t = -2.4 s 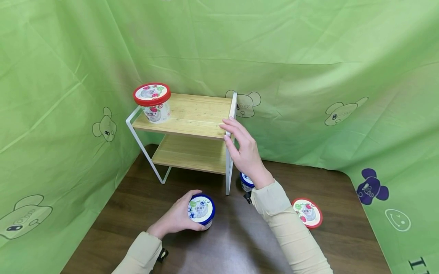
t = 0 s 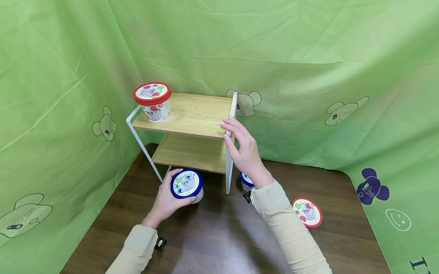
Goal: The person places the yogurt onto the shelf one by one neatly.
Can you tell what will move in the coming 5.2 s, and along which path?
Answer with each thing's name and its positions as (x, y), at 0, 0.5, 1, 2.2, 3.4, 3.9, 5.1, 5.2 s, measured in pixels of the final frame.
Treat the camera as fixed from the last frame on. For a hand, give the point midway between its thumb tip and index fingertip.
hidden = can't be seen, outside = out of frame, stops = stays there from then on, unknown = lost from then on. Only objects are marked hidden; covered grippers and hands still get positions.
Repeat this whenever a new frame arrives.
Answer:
blue-lidded yogurt cup: (187, 186) (187, 186) (179, 181) (170, 174) (169, 166) (168, 162) (167, 151) (166, 151)
left hand: (191, 185) (191, 185) (183, 180) (172, 173) (168, 165) (168, 161) (167, 150) (167, 149)

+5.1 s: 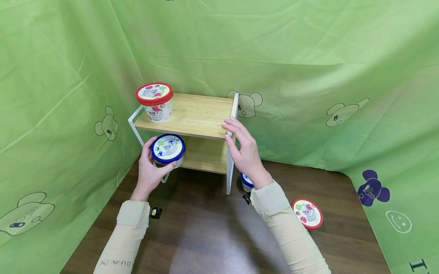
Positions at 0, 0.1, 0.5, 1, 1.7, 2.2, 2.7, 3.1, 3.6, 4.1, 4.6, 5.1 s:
left hand: (169, 150) (168, 149) (168, 147) (168, 146) (168, 144) (168, 143) (168, 143) (168, 142) (167, 142) (166, 141) (164, 138) (162, 140)

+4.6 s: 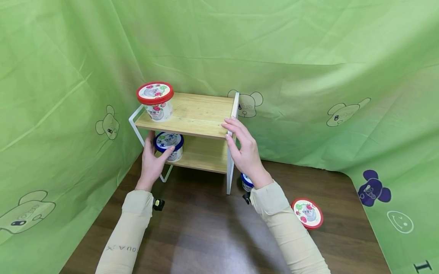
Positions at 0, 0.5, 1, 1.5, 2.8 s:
left hand: (165, 138) (162, 139) (155, 140) (147, 134) unknown

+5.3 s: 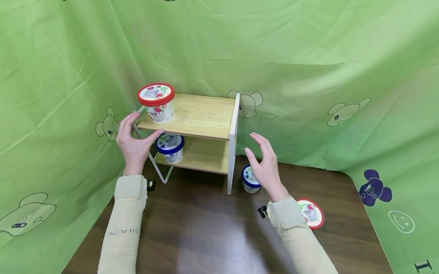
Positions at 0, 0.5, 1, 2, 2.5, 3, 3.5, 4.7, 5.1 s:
right hand: (253, 141) (259, 146) (262, 154) (258, 170) (258, 174) stops

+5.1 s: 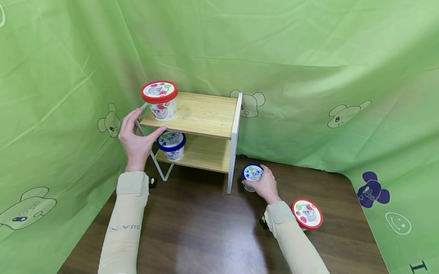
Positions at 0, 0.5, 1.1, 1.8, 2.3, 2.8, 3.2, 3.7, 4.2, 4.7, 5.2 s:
blue-lidded yogurt cup: (252, 177) (251, 176) (250, 173) (251, 171) (251, 170) (252, 167) (253, 166) (255, 163) stops
right hand: (258, 174) (257, 173) (256, 170) (256, 167) (256, 167) (257, 163) (258, 162) (259, 160) stops

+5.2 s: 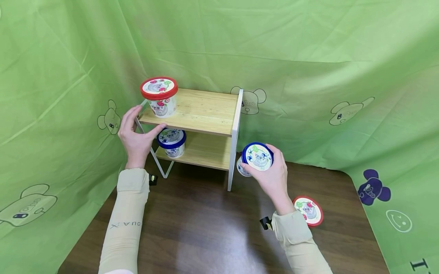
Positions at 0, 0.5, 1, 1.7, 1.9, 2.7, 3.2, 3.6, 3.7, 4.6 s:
blue-lidded yogurt cup: (257, 159) (255, 159) (253, 162) (248, 166) (245, 166) (236, 170) (233, 173) (228, 175) (226, 175) (215, 172)
right hand: (259, 155) (259, 156) (256, 158) (250, 162) (248, 163) (238, 167) (234, 170) (229, 171) (228, 171) (215, 172)

